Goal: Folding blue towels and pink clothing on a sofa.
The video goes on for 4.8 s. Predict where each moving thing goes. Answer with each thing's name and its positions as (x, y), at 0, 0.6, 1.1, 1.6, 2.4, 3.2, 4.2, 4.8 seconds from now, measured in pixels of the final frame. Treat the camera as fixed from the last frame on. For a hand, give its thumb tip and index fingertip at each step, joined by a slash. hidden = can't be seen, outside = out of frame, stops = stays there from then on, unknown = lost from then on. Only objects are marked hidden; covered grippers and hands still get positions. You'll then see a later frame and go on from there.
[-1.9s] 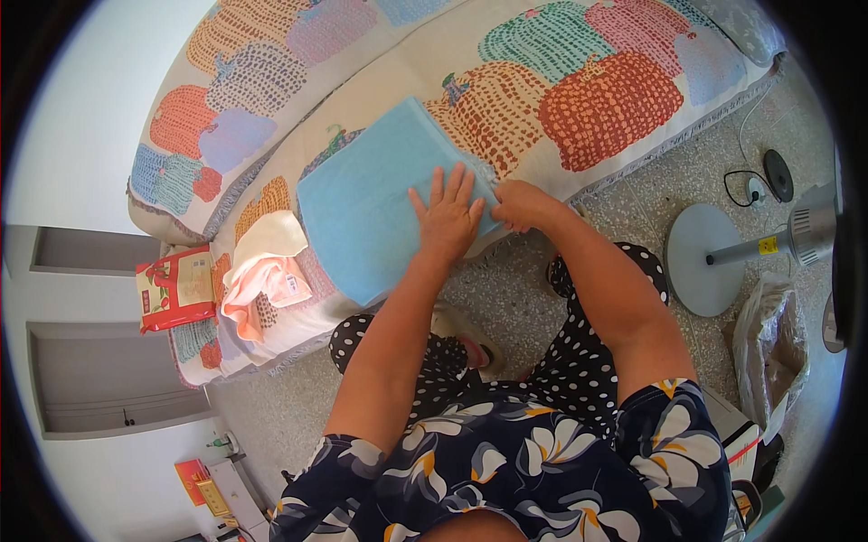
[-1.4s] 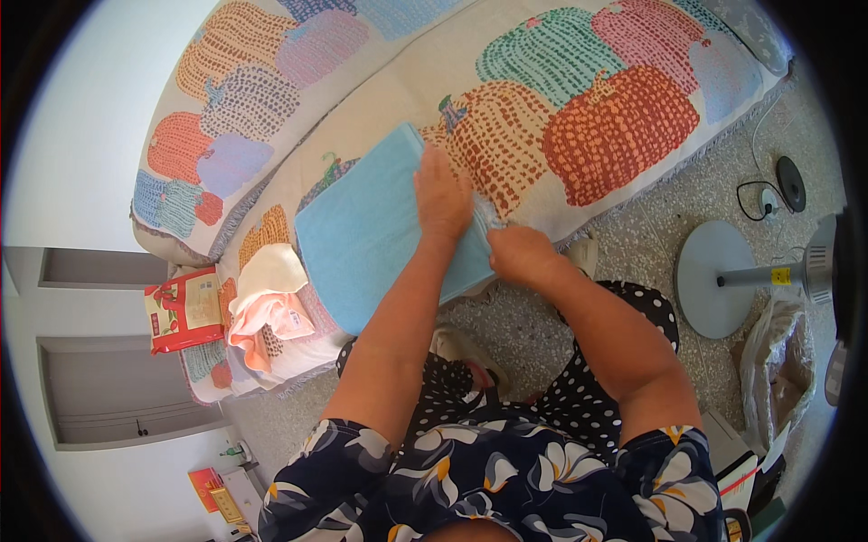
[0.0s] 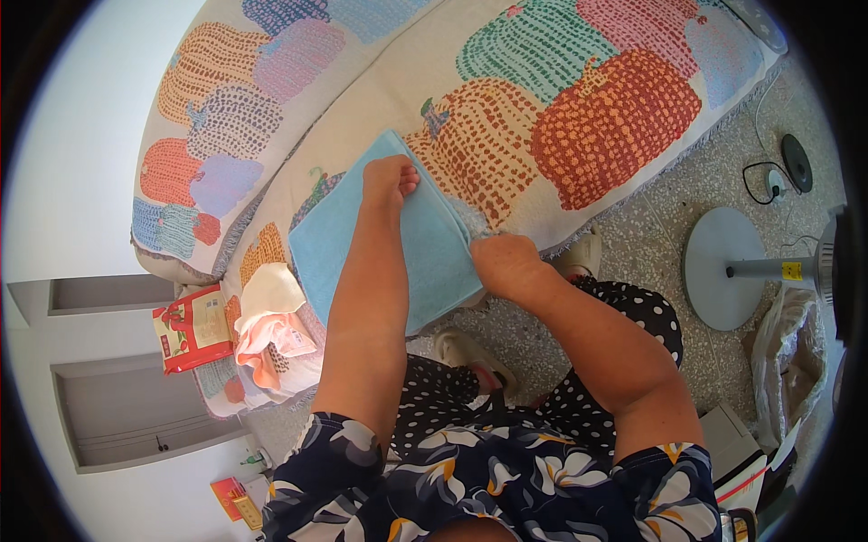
left hand: (407, 159)/(408, 163) (413, 164)/(416, 162) (457, 215)/(433, 190) (434, 195)/(422, 195) (438, 191)/(432, 187) (463, 226)/(442, 196) (391, 271)/(365, 250) unknown
right hand: (488, 264)/(485, 260) (490, 264)/(489, 259) (497, 262)/(495, 260) (493, 262)/(490, 260) (494, 261)/(489, 261) (497, 258)/(497, 258) (467, 200)/(471, 204) (454, 206)/(471, 213)

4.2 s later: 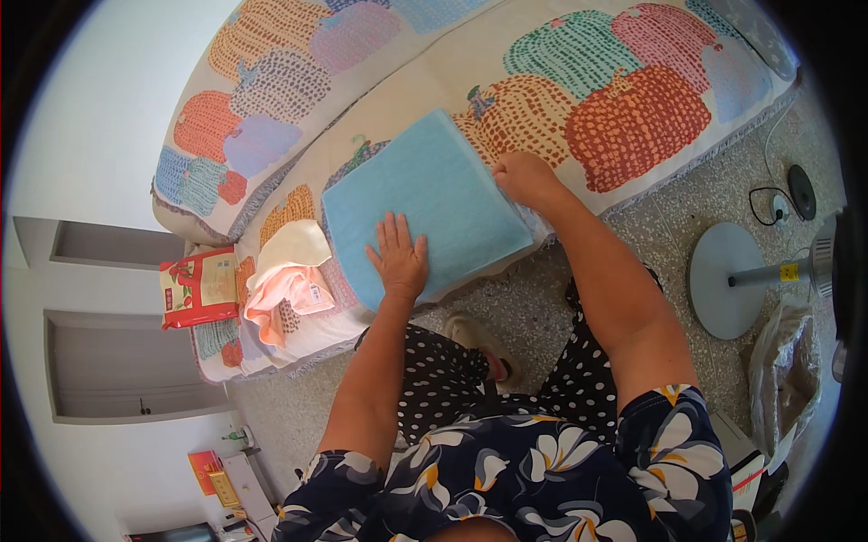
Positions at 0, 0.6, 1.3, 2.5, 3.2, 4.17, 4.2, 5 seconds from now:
light blue towel: (425, 207) (423, 209) (419, 214) (414, 221) stops

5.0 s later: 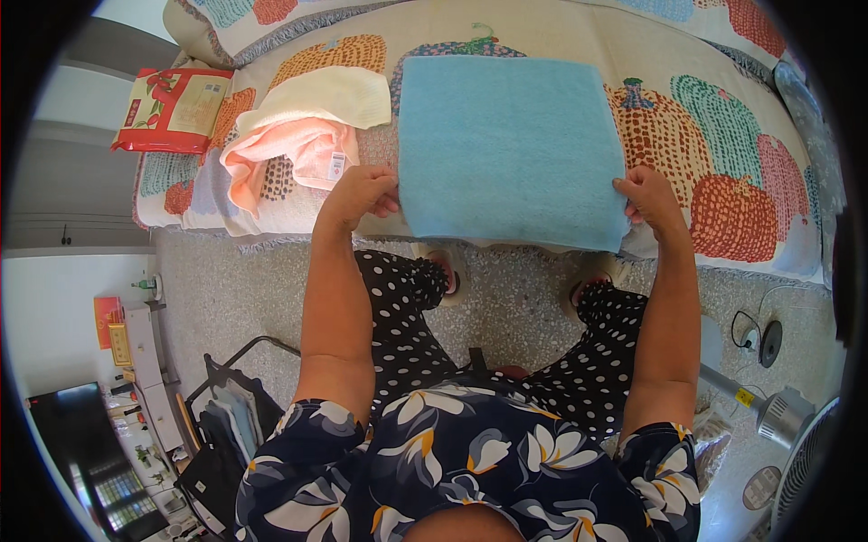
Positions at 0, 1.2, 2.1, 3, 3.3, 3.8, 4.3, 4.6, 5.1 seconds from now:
left hand: (395, 176)/(399, 188) (403, 200)/(397, 208) (400, 200)/(397, 203) (398, 205)/(399, 208) (400, 206)/(397, 207) (402, 211)/(401, 212) (397, 210)/(395, 213) (401, 218)/(398, 222) (403, 221)/(405, 224)
right hand: (617, 181)/(625, 189) (618, 183)/(625, 191) (618, 187)/(624, 192) (619, 200)/(625, 203) (624, 201)/(629, 204) (625, 200)/(630, 204) (624, 201)/(629, 204) (623, 203)/(631, 209) (622, 209)/(626, 214)

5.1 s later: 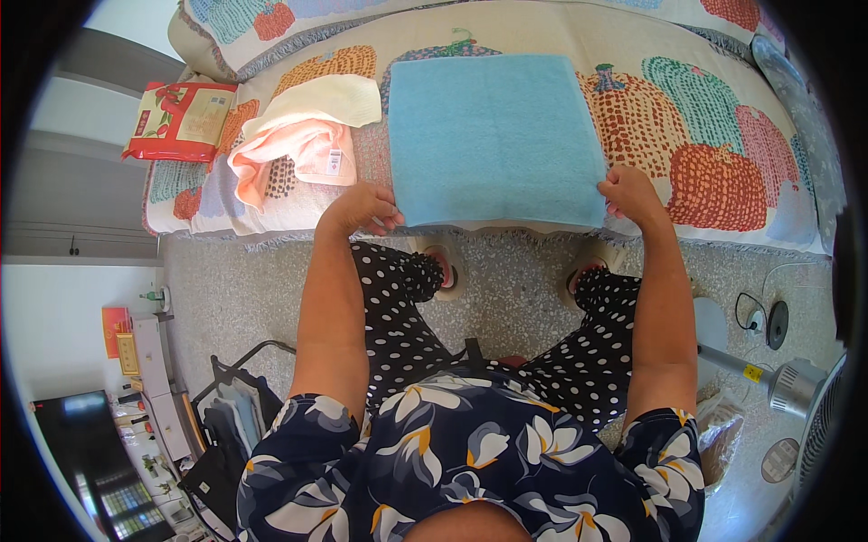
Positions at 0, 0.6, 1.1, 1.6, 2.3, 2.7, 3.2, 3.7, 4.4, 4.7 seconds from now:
left hand: (396, 209)/(398, 213) (403, 209)/(402, 214) (393, 214)/(390, 221) (400, 215)/(399, 220) (401, 211)/(398, 215) (402, 214)/(392, 220) (406, 216)/(406, 217) (401, 218)/(401, 219) (462, 159)/(429, 126) unknown
right hand: (604, 186)/(609, 191) (605, 186)/(609, 192) (607, 185)/(611, 194) (608, 186)/(612, 194) (606, 186)/(611, 195) (607, 187)/(609, 195) (605, 188)/(612, 197) (600, 199)/(603, 204) (537, 165)/(552, 132) (540, 163)/(555, 128)

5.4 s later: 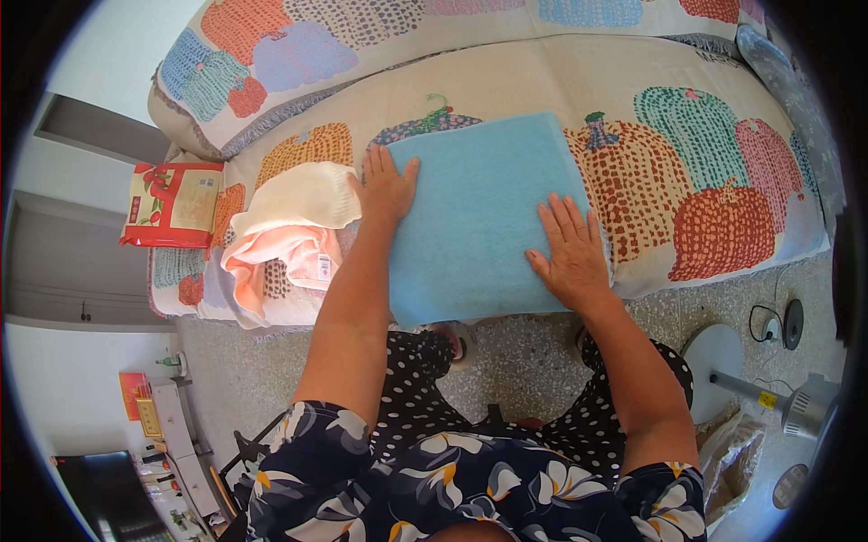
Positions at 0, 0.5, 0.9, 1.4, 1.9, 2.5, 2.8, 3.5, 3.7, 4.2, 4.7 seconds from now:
left hand: (414, 162)/(380, 146) (419, 194)/(385, 173) (448, 279)/(405, 250) (470, 291)/(430, 257) (494, 206)/(467, 172) unknown
right hand: (534, 252)/(546, 207) (529, 246)/(543, 203) (526, 253)/(537, 208) (537, 287)/(538, 241) (539, 295)/(538, 248) (536, 287)/(532, 250) (535, 288)/(534, 248) (538, 287)/(529, 247) (543, 289)/(535, 247) unknown

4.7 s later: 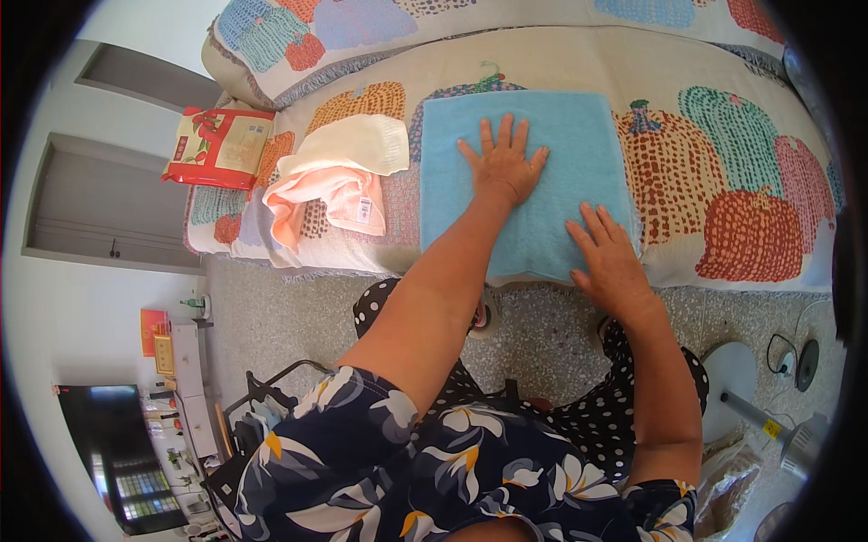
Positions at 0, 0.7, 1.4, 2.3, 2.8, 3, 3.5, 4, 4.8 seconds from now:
left hand: (542, 152)/(520, 121) (534, 139)/(514, 112) (540, 275)/(527, 228) (455, 255)/(406, 214) (532, 232)/(512, 191) (540, 196)/(518, 158) (508, 123)/(485, 103) (454, 126)/(430, 107) (510, 259)/(488, 222)

